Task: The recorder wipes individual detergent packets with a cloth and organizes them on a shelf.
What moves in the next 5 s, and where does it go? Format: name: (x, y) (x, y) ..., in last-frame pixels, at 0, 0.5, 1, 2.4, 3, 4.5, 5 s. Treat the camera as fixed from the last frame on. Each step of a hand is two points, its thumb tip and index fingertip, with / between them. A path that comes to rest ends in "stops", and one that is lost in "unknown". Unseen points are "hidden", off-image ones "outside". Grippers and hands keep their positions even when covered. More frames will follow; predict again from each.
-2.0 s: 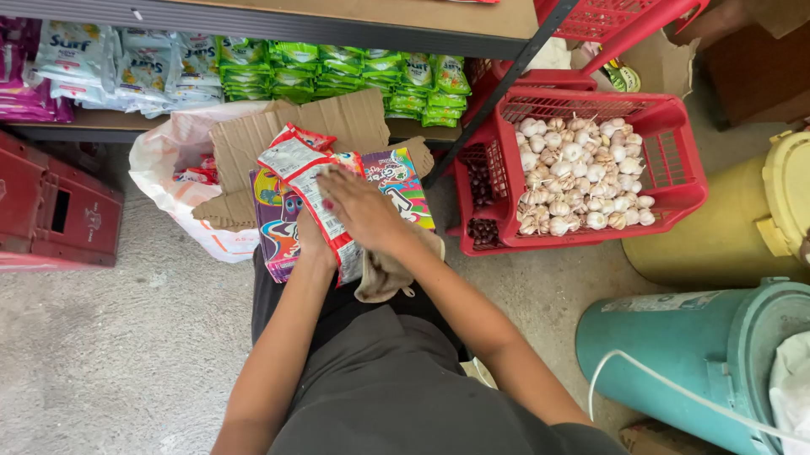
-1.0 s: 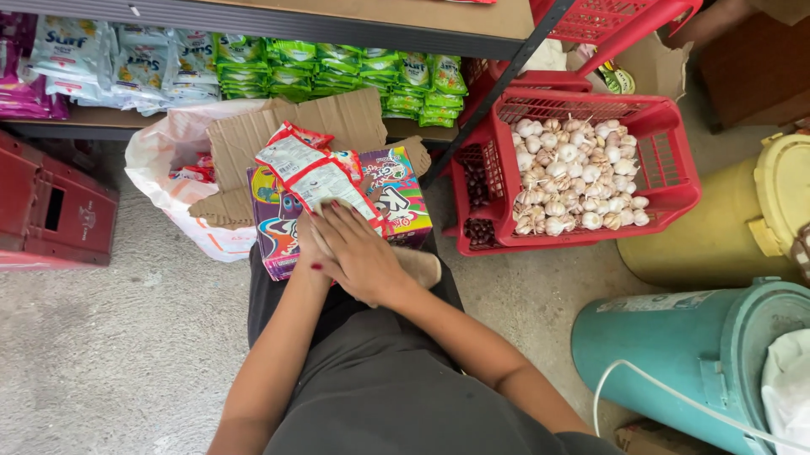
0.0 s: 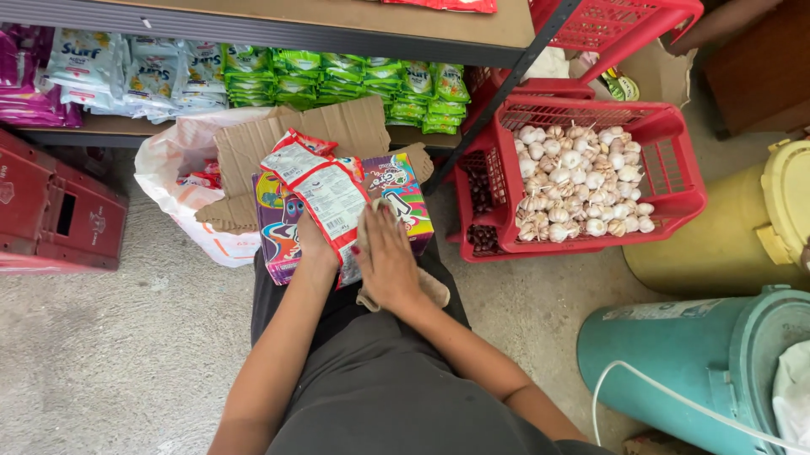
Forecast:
strip of red Surf detergent sachets: (329, 198) (324, 196) (323, 195) (337, 189) (344, 201) (336, 196) (319, 184)
beige wiping cloth: (405, 281) (399, 276) (394, 276) (425, 275) (429, 290) (424, 283) (392, 277)
left hand: (316, 190)/(338, 171) (316, 195)/(332, 180) (323, 200)/(338, 182) (326, 191)/(354, 180) (333, 203)/(363, 188) (332, 200)/(358, 183) (301, 207)/(318, 183)
right hand: (353, 247)/(371, 205) (344, 222)/(359, 185) (334, 217)/(341, 181) (338, 267)/(341, 221) (343, 292)/(348, 244) (341, 284)/(341, 234) (302, 226)/(308, 190)

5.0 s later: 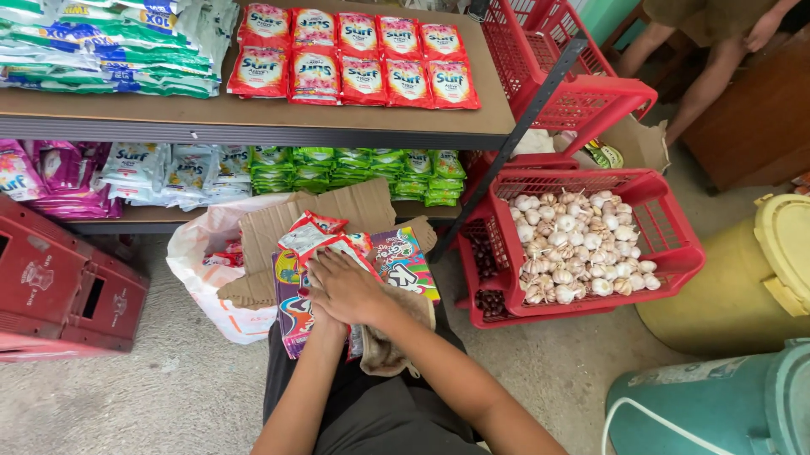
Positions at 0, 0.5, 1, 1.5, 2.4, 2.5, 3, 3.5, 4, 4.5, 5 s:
strip of red Surf detergent sachets: (324, 253) (334, 259) (333, 259) (327, 255) (333, 260) (336, 264) (333, 265) (340, 284) (332, 266) (319, 255) (320, 267)
beige wiping cloth: (392, 339) (415, 334) (416, 338) (397, 336) (412, 333) (418, 344) (390, 333) (407, 298) (382, 333) (389, 333) (375, 341)
left hand: (308, 275)/(323, 252) (327, 264)/(349, 249) (331, 268)/(353, 251) (313, 273)/(330, 251) (319, 266)/(342, 247) (330, 270)/(353, 252) (337, 265)/(350, 251) (319, 247)/(357, 246) (328, 252)/(354, 245) (323, 259)/(346, 252) (321, 262)/(345, 253)
right hand: (308, 292)/(313, 259) (330, 328)/(333, 281) (332, 325)/(339, 278) (315, 292)/(321, 262) (322, 328)/(323, 284) (329, 348)/(333, 296) (338, 266)/(343, 240) (429, 237)/(409, 230) (382, 257)/(382, 234) (338, 298)/(330, 265) (360, 283)/(353, 256)

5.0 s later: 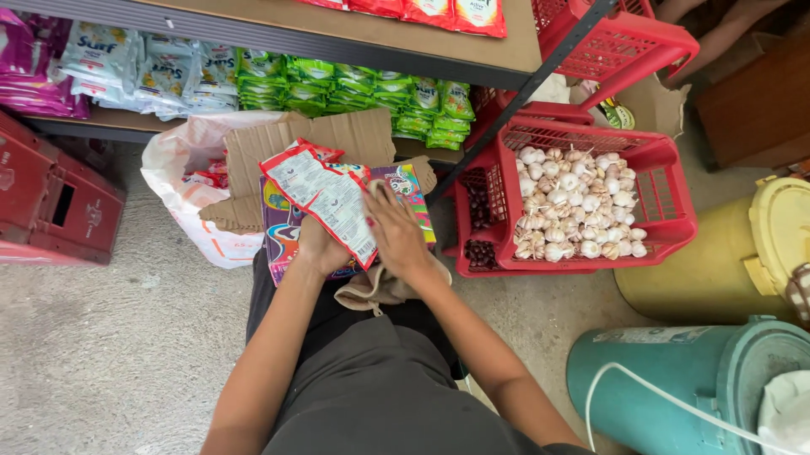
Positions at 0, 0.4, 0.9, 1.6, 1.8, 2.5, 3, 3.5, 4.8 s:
strip of red Surf detergent sachets: (329, 200) (327, 196) (326, 197) (330, 214) (328, 213) (324, 214) (328, 214) (332, 223) (327, 200)
beige wiping cloth: (382, 283) (385, 287) (392, 281) (427, 255) (436, 253) (424, 281) (428, 283) (406, 301) (603, 203)
left hand: (330, 194)/(357, 188) (314, 190)/(345, 178) (323, 196)/(349, 182) (338, 232)/(375, 214) (336, 235)/(374, 218) (338, 245)/(363, 229) (340, 248)/(365, 231) (325, 260)/(363, 249) (324, 233)/(358, 242)
right hand: (372, 222)/(367, 191) (361, 266)/(352, 236) (377, 244)/(376, 210) (453, 261)/(449, 224) (473, 249)/(465, 213) (366, 263)/(354, 243) (370, 252)/(361, 229) (369, 240)/(365, 221) (665, 179)/(663, 169)

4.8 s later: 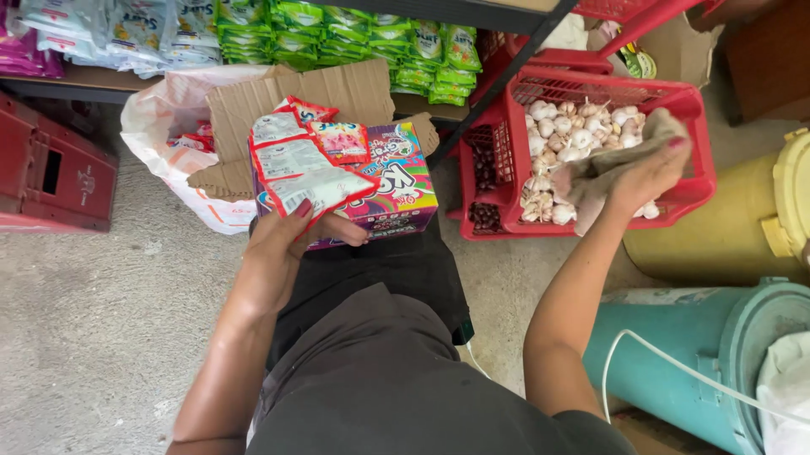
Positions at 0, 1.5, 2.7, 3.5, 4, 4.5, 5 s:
strip of red Surf detergent sachets: (308, 167) (401, 257) (359, 183) (367, 226) stops
beige wiping cloth: (610, 167) (547, 197) stops
left hand: (305, 205)/(344, 213) (340, 154)/(359, 151) (352, 190)/(364, 184) (359, 223)/(353, 199) (359, 236)/(355, 218) (357, 244)/(358, 228) (357, 240)/(340, 236)
right hand: (679, 140)/(676, 128) outside (383, 162)/(381, 174) (384, 229)/(385, 214) (383, 236)/(387, 218) (385, 248)/(385, 216) (389, 242)/(394, 215)

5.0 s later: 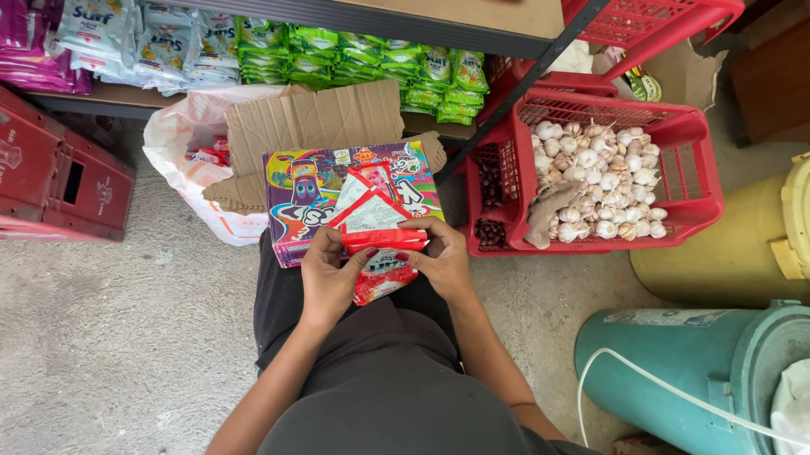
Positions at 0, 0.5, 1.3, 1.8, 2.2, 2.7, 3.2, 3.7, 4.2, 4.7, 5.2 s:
strip of red Surf detergent sachets: (380, 238) (382, 236) (383, 237) (392, 228) (419, 238) (359, 130) (322, 134) (359, 183) (364, 188) (371, 197) (376, 211)
left hand: (369, 250)/(353, 245) (372, 247)/(355, 218) (372, 246)/(371, 234) (389, 231)/(383, 210) (432, 269)/(419, 198) (381, 183)/(339, 151) (321, 139)/(291, 122) (228, 188)/(201, 171) (341, 148)/(335, 145) (321, 187)/(315, 166) (367, 267)/(352, 196)
right hand: (400, 252)/(406, 226) (401, 244)/(407, 228) (403, 240)/(409, 226) (417, 217)/(423, 208) (435, 198)/(448, 182) (440, 199)/(396, 175) (423, 185)/(401, 181) (429, 160)/(437, 162) (426, 162)/(429, 165) (440, 168)/(452, 171) (449, 179)/(452, 178)

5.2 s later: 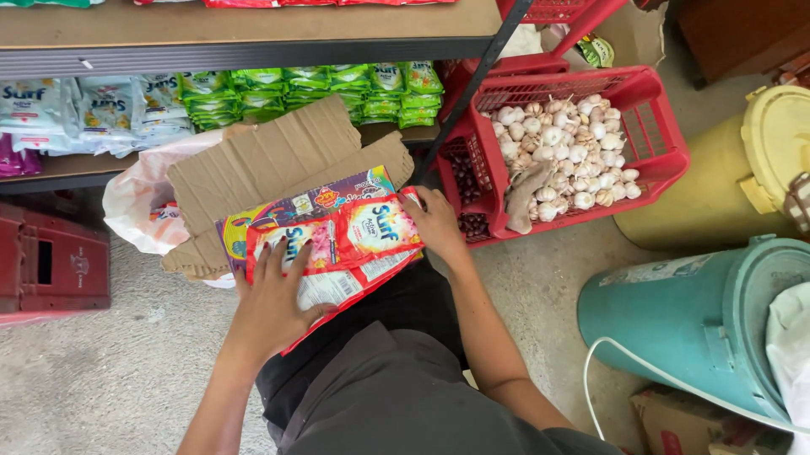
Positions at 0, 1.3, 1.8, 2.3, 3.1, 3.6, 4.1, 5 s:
strip of red Surf detergent sachets: (335, 246) (335, 240) (336, 246) (339, 254) (351, 256) (347, 253) stops
left hand: (334, 307)/(306, 239) (303, 298)/(258, 242) (250, 251)/(243, 244) (247, 286)/(231, 266) (421, 188)/(408, 190) (416, 195)/(406, 197) (413, 192)/(403, 193) (427, 187)/(418, 191)
right hand: (405, 200)/(410, 196) (413, 216)/(414, 201) (411, 215)/(412, 197) (420, 204)/(429, 183) (425, 235)/(442, 230) (417, 227)/(424, 212) (422, 221)/(426, 210) (436, 225)/(442, 230)

